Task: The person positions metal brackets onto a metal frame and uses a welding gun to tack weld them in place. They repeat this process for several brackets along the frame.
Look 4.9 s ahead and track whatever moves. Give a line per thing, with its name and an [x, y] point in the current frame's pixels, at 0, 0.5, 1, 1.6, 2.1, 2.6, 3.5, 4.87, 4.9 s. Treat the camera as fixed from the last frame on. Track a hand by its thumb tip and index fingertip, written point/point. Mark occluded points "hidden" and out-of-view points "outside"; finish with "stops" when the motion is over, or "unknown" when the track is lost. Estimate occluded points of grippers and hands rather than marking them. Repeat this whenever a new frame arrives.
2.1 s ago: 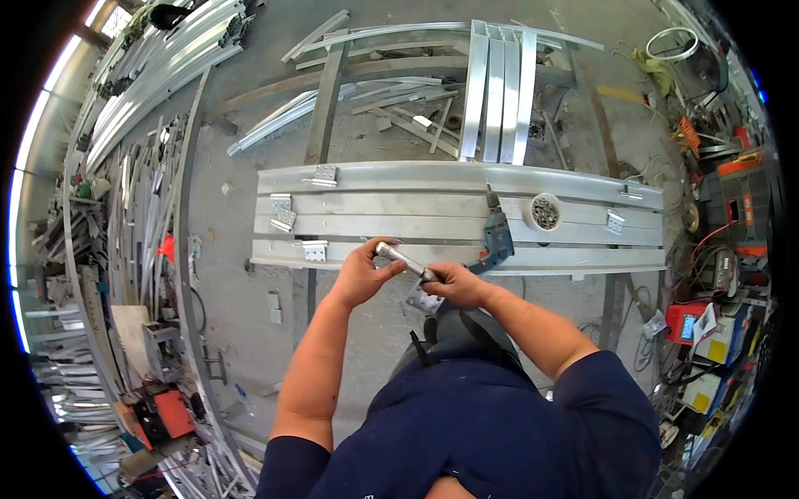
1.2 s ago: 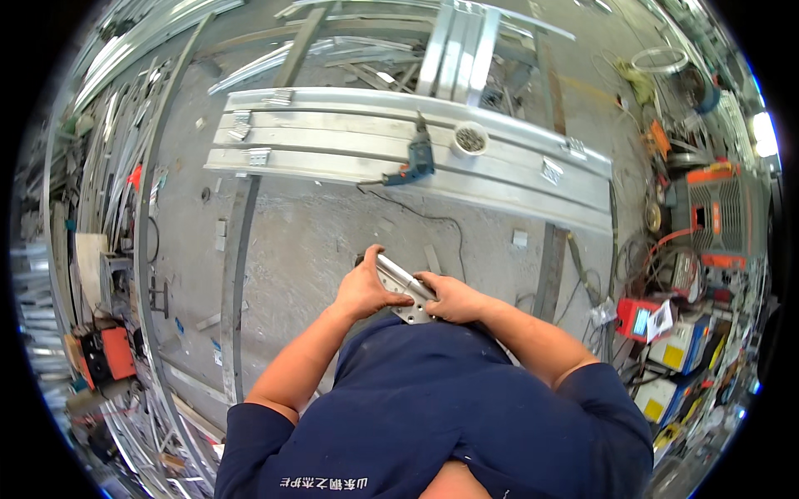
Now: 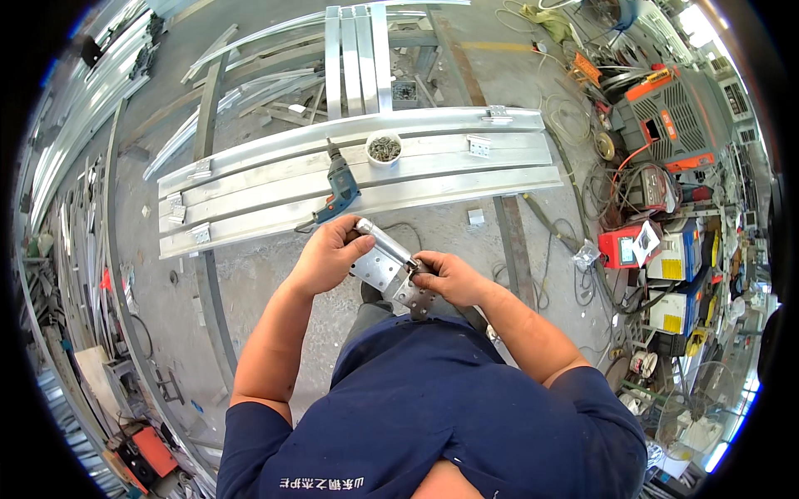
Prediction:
perforated metal hinge leaf with pin: [413, 293] [485, 205] [547, 165] [541, 151] [539, 158] [532, 171] [510, 183] hidden hidden
perforated metal hinge leaf with sleeve: [380, 259] [471, 162] [498, 161] [511, 160] [512, 163] [532, 155] hidden [486, 153] [484, 155]
left hand: [373, 239]/[373, 233] [448, 158]/[443, 160] [474, 144]/[472, 158] [501, 162]/[510, 172] [510, 168]/[517, 178] [498, 149]/[514, 171] [418, 260]/[410, 272] [424, 270]/[419, 282] [424, 270]/[419, 282]
right hand: [414, 281]/[405, 271] [474, 203]/[464, 189] [537, 163]/[522, 156] [527, 161]/[514, 143] [521, 164]/[513, 157] [532, 180]/[528, 176] [513, 188]/[513, 187] [480, 158]/[480, 159] [480, 159]/[480, 163]

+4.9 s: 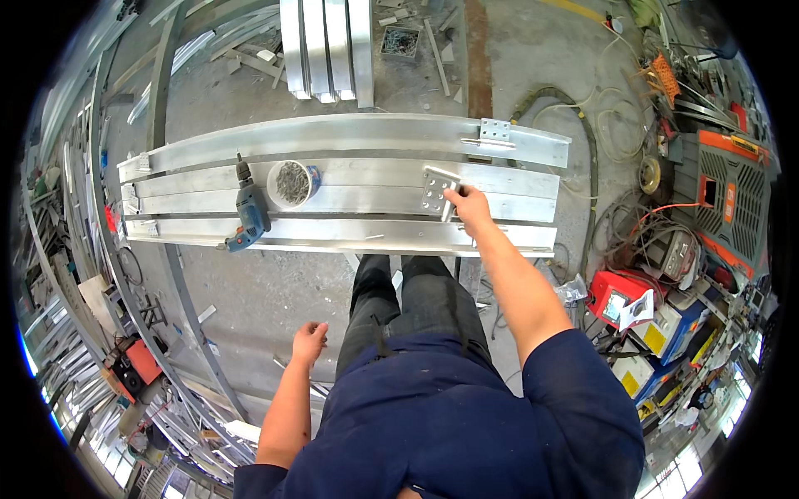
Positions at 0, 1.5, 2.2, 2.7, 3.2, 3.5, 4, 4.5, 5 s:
left hand: [325, 324]/[323, 327] [300, 240]/[297, 238] [399, 275]/[389, 262] [448, 334]/[441, 321] [509, 374]/[508, 360] [525, 349]/[522, 337] [570, 356]/[565, 349] [571, 359]/[566, 350] [543, 396]/[541, 386]
right hand: [445, 193]/[448, 193] [438, 361]/[435, 361] [398, 406]/[393, 402] [390, 426]/[386, 419] [368, 417]/[363, 410] [402, 426]/[396, 419] [473, 452]/[467, 447] [477, 444]/[470, 441] [488, 453]/[484, 449]

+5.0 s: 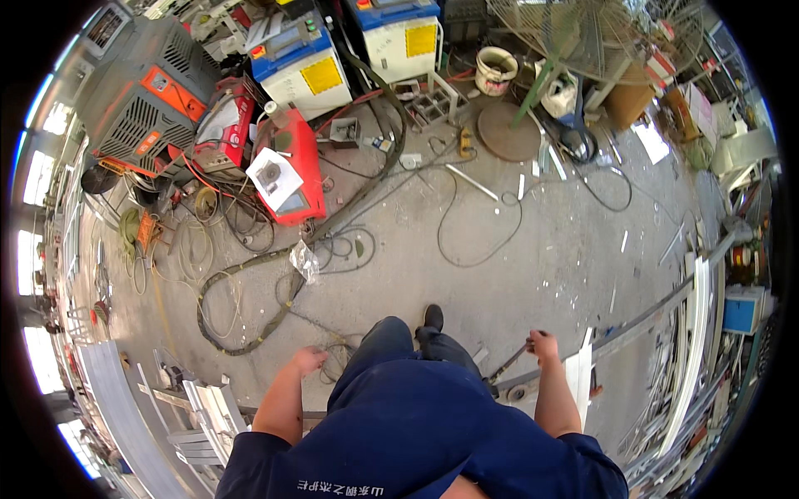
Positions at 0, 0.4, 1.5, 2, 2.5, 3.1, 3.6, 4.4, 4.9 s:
welding gun with sleeved cable: hidden hidden hidden hidden [354, 25] [314, 33] [230, 226] [269, 470] outside
left hand: [327, 352]/[323, 353] [331, 336]/[330, 341] [297, 205]/[297, 214] [319, 178]/[327, 187] [360, 138]/[369, 148] [387, 192]/[392, 206] [282, 159]/[279, 170] [271, 414]/[273, 411] outside
right hand: [530, 333]/[529, 334] [497, 279]/[500, 280] [402, 69]/[408, 73] [353, 34]/[360, 36] [351, 28]/[354, 31] [329, 35]/[332, 36] [222, 197]/[218, 218] [343, 211]/[350, 214] [227, 213]/[225, 234]

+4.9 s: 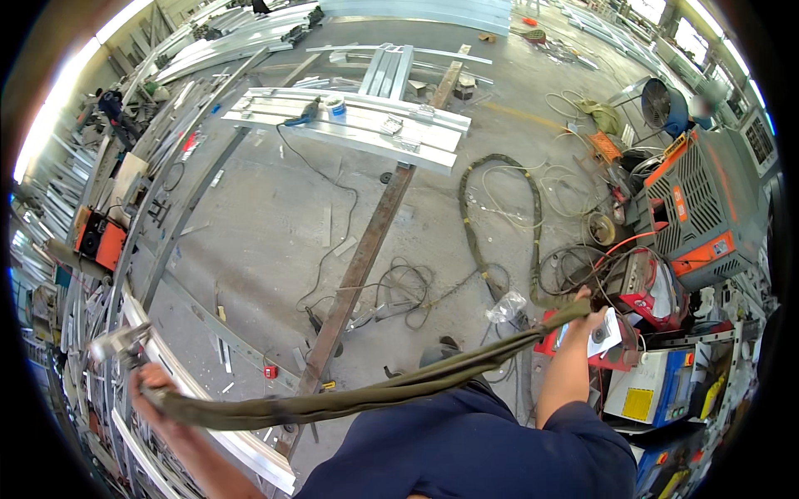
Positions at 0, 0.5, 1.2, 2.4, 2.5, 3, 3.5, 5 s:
welding gun with sleeved cable: [122, 346] [148, 409] [151, 314] [183, 174] [180, 175] [178, 151] [180, 141] [255, 99]
left hand: [133, 369]/[140, 371] [143, 415]/[151, 423] [148, 312]/[155, 317] [182, 190]/[183, 191] [180, 189]/[181, 190] [175, 163]/[176, 166] [174, 152]/[177, 154] [213, 127]/[214, 131]
right hand: [606, 304]/[590, 289] [599, 201]/[593, 203] [574, 221]/[570, 226] [317, 20]/[323, 20] [320, 9]/[328, 9] [311, 41]/[315, 37] [312, 26]/[321, 22] [255, 116]/[265, 108]

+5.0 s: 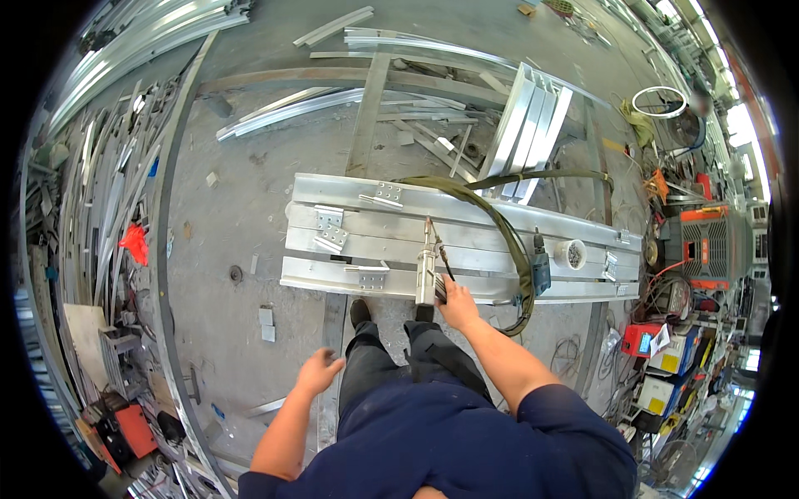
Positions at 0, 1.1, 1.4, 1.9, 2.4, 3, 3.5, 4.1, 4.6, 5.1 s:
welding gun with sleeved cable: [427, 272] [439, 225] [430, 228] stops
left hand: [344, 362]/[329, 353] [304, 405]/[300, 408] [301, 384]/[293, 389] [278, 370]/[268, 370] [276, 294]/[271, 300] [266, 261]/[266, 274] [269, 240]/[271, 249] [278, 238]/[279, 247] stops
right hand: [437, 303]/[445, 276] [444, 263]/[454, 236] [426, 320]/[427, 304] [394, 395]/[392, 396] [403, 330]/[409, 328] [397, 303]/[403, 299] [370, 236]/[374, 229] [379, 259]/[380, 255] [384, 238]/[387, 235] [387, 233]/[390, 232]

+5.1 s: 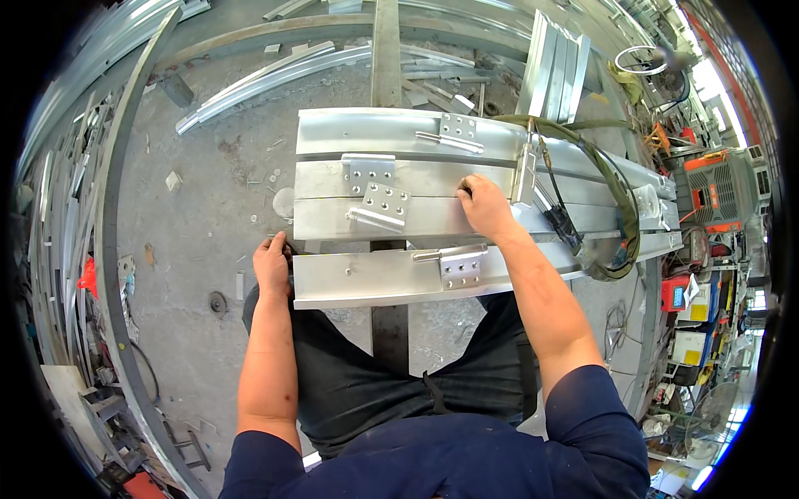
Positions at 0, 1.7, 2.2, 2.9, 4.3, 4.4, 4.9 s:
left hand: [280, 230]/[285, 243] [302, 223]/[311, 233] [303, 224]/[312, 232] [306, 224]/[315, 232] [308, 218]/[320, 224] stops
right hand: [460, 193]/[462, 193] [467, 197]/[467, 197] [461, 197]/[450, 192] [409, 195]/[408, 191] [416, 219]/[415, 208] [389, 215]/[387, 201] [328, 210]/[309, 177]

